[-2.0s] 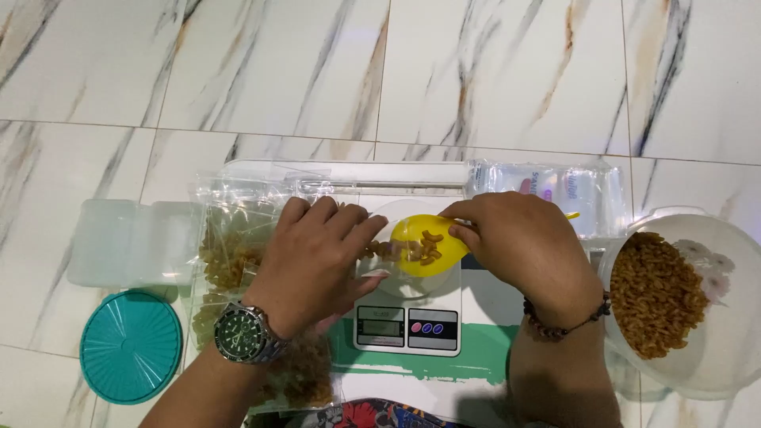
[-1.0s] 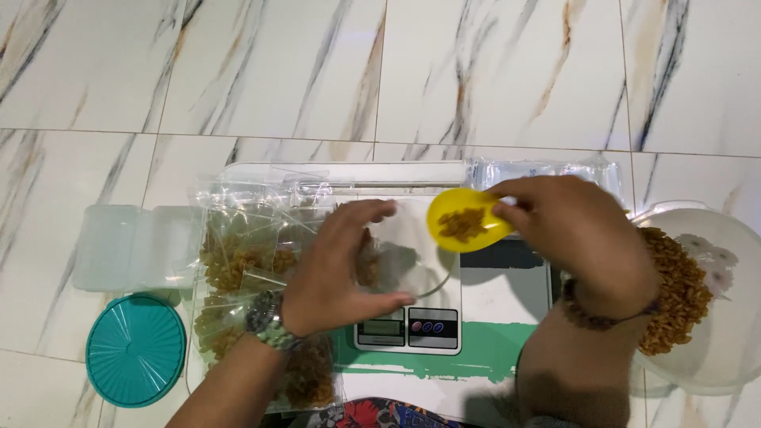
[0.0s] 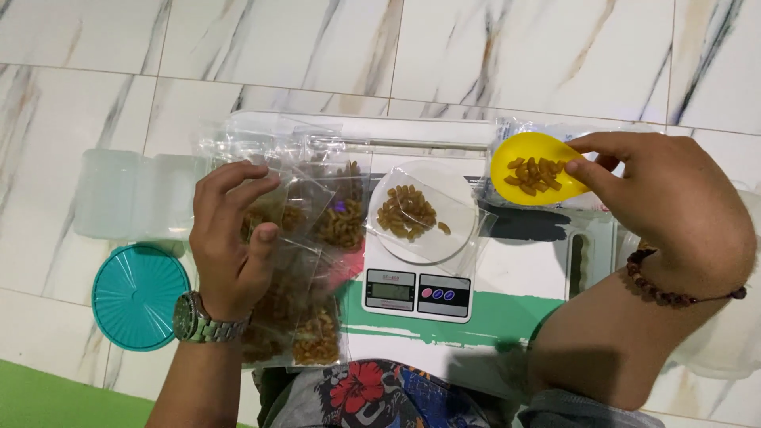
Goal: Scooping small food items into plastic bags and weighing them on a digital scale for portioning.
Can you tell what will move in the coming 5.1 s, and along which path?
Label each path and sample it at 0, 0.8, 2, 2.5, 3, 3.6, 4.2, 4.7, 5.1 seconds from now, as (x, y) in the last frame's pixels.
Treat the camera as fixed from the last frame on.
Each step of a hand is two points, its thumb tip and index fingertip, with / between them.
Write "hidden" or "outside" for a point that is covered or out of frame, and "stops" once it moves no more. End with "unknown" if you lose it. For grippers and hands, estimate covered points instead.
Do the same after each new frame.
yellow plastic scoop: (535, 169) (529, 172) (588, 141) (500, 226) (479, 249) (468, 268) (634, 189) (562, 208) (617, 210)
small clear zip bag: (419, 216) (419, 216) (475, 217) (405, 256) (378, 280) (380, 293) (275, 260) (281, 280) (281, 280)
left hand: (278, 220)/(277, 181) (347, 242)/(347, 208) (460, 255)/(487, 189) (393, 259)/(430, 238) (383, 256)/(390, 249) (387, 271)/(389, 272) (272, 210)/(264, 191) (265, 211)/(247, 191) (254, 227)/(248, 212)
right hand: (581, 165)/(583, 149) (573, 169)/(569, 150) (583, 161)/(603, 146) (434, 241)/(440, 231) (419, 255)/(417, 255) (410, 266)/(412, 267) (570, 183)/(574, 162) (590, 215)/(583, 185) (614, 203)/(612, 187)

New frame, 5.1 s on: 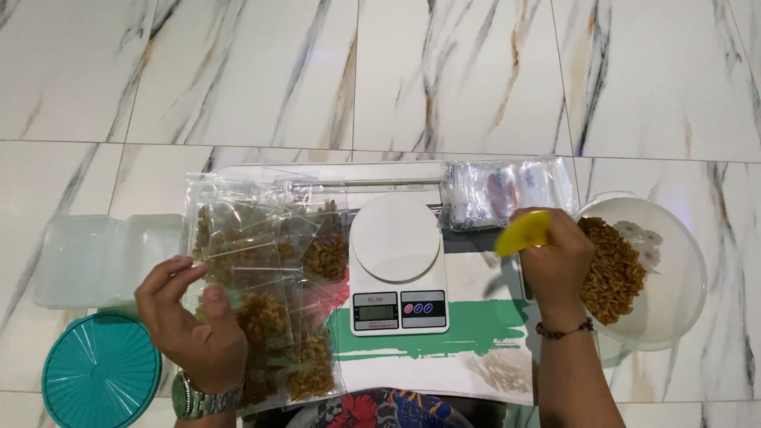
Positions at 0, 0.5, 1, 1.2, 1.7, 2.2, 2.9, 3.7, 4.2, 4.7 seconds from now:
yellow plastic scoop: (523, 233) (485, 242) (484, 243) (472, 252) (469, 249) (447, 266) (457, 322) (467, 288) (625, 217) (584, 262)
small clear zip bag: hidden (392, 258) (394, 238) (397, 228) (397, 226) (407, 230) (417, 248) (414, 290) (366, 275) (370, 278)
left hand: (211, 282)/(204, 268) (366, 271)/(373, 248) (390, 255)/(379, 247) (415, 257)/(402, 258) (407, 258)/(400, 264) (389, 264)/(388, 270) (394, 294)/(390, 294) (421, 308)/(423, 255) (377, 297)/(351, 300) (379, 304)/(362, 283)
right hand: (520, 228)/(516, 215) (434, 268)/(419, 249) (427, 255)/(420, 248) (412, 267)/(414, 259) (405, 274)/(407, 267) (401, 275)/(405, 270) (402, 301)/(411, 306) (431, 283)/(434, 293) (653, 237)/(658, 228) (597, 270)/(594, 271)

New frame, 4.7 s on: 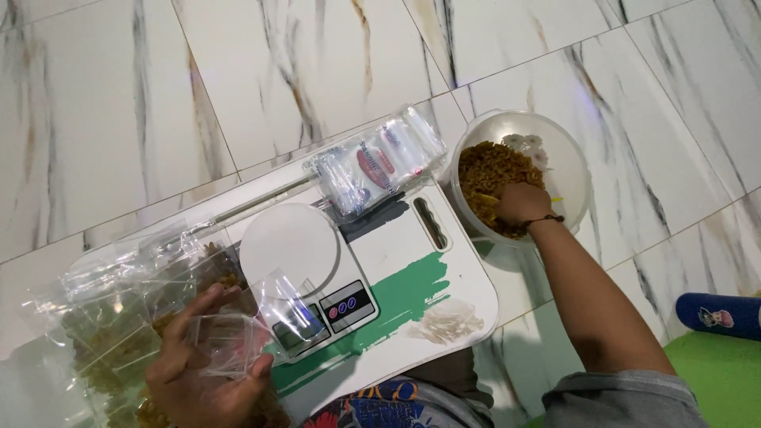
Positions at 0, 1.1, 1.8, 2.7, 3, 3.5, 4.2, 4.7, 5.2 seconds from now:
yellow plastic scoop: (487, 202) (504, 193) (414, 234) (271, 296) (248, 306) (360, 230) (375, 263) (476, 210) (339, 353)
small clear zip bag: (250, 331) (256, 325) (302, 307) (274, 309) (265, 317) (217, 408) (280, 385) (291, 353) (312, 325)
left hand: (269, 353)/(242, 340) (293, 345)/(235, 329) (326, 330)/(264, 279) (308, 324)/(218, 293) (299, 317)/(199, 303) outside (286, 411)/(197, 347) (332, 366)/(252, 341) (349, 344)/(290, 302)
right hand: (500, 206)/(500, 207) (531, 194)/(528, 189) (437, 208)/(453, 217) (317, 283)/(326, 278) (300, 292)/(304, 292) (390, 234)/(399, 226) (397, 290)/(402, 271) (457, 239)/(462, 236) (349, 349)/(335, 337)

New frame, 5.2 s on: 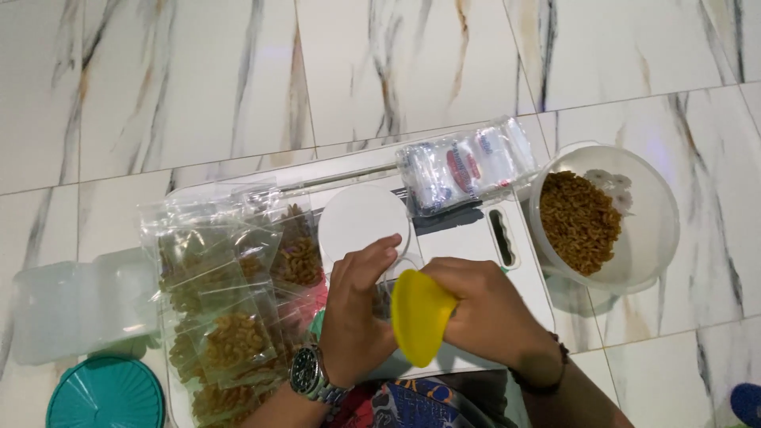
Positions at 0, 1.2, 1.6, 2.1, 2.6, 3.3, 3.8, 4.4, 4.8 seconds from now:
yellow plastic scoop: (420, 315) (567, 217) (429, 234) (465, 248) (417, 262) (418, 261) (413, 265) (431, 259) (440, 258)
small clear zip bag: (392, 285) (365, 240) (365, 240) (379, 253) (364, 256) (363, 259) (378, 270) (353, 239) (367, 243)
left hand: (424, 311)/(397, 254) (250, 312)/(228, 293) (360, 284)/(332, 236) (383, 275)/(371, 224) (337, 283)/(343, 237) (349, 281)/(345, 235) (352, 287)/(363, 246) (370, 285)/(343, 215) (383, 275)/(365, 213)
right hand: (429, 314)/(418, 300) (540, 231)/(548, 227) (442, 257)/(431, 229) (432, 266)/(437, 259) (423, 297)/(443, 249) (428, 294)/(444, 245) (426, 297)/(443, 249) (437, 294)/(457, 251) (443, 292)/(466, 250)

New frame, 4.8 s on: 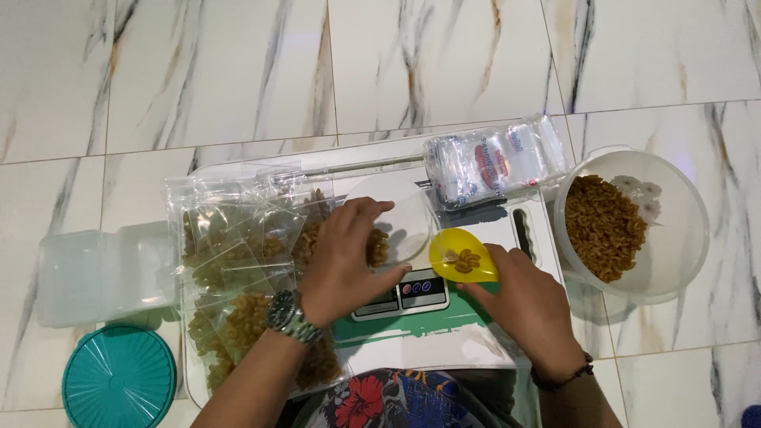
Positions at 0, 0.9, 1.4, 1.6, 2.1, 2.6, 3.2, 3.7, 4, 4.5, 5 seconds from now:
yellow plastic scoop: (461, 256) (538, 250) (536, 251) (538, 252) (672, 211) (521, 224) (378, 193) (353, 233) (352, 246) (406, 200) (428, 177)
small clear zip bag: (390, 235) (389, 236) (389, 236) (389, 236) (391, 238) (380, 233) (330, 247) (313, 256) (304, 261) (231, 267) (220, 276)
left hand: (404, 268)/(390, 205) (230, 285)/(236, 274) (261, 282)/(267, 277) (329, 272)/(330, 268) (390, 274)/(383, 227) (353, 239)/(369, 220) (299, 243)/(317, 227) (306, 246)/(304, 243) (302, 257)/(297, 247) (169, 254)/(187, 244) (170, 236)/(123, 222)
right hand: (463, 291)/(489, 250) (532, 280)/(567, 264) (533, 284)/(567, 264) (531, 284)/(568, 265) (678, 262)/(699, 214) (463, 244)/(469, 205) (339, 227)/(345, 228) (314, 246)/(319, 245) (312, 251)/(317, 248) (347, 216)/(340, 198) (363, 195)/(365, 191)

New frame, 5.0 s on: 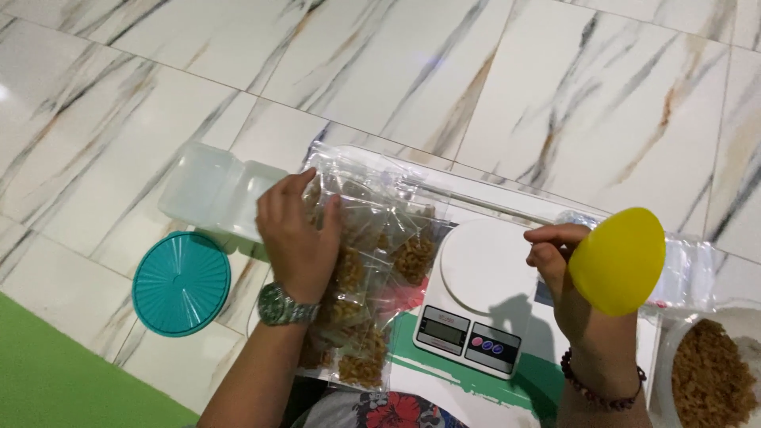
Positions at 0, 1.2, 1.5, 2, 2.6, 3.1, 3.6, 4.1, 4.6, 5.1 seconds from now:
yellow plastic scoop: (618, 262) (717, 221) (733, 237) (529, 242) (558, 251) (567, 248) (565, 251) (539, 248) (525, 258) (502, 256)
small clear zip bag: (345, 247) (326, 262) stops
small clear zip bag: hidden (645, 272) (623, 263) (504, 240) (507, 247) (504, 254) (501, 247) (500, 255) (497, 239) (510, 233)
left hand: (336, 197)/(312, 169) (527, 290)/(530, 276) (532, 274)/(535, 243) (501, 272)/(496, 266) (502, 301)/(487, 282) (498, 288)/(492, 280) (499, 299)/(495, 282) (492, 290)/(489, 261) (481, 285)/(487, 257) (481, 272)/(485, 253)
right hand: (533, 245)/(534, 242) (696, 267)/(704, 262) (677, 260)/(652, 257) (499, 265)/(499, 249) (506, 283)/(502, 276) (508, 278)/(506, 271) (507, 282)/(505, 269) (501, 280)/(498, 269) (492, 281)/(488, 263) (490, 278)/(509, 282)

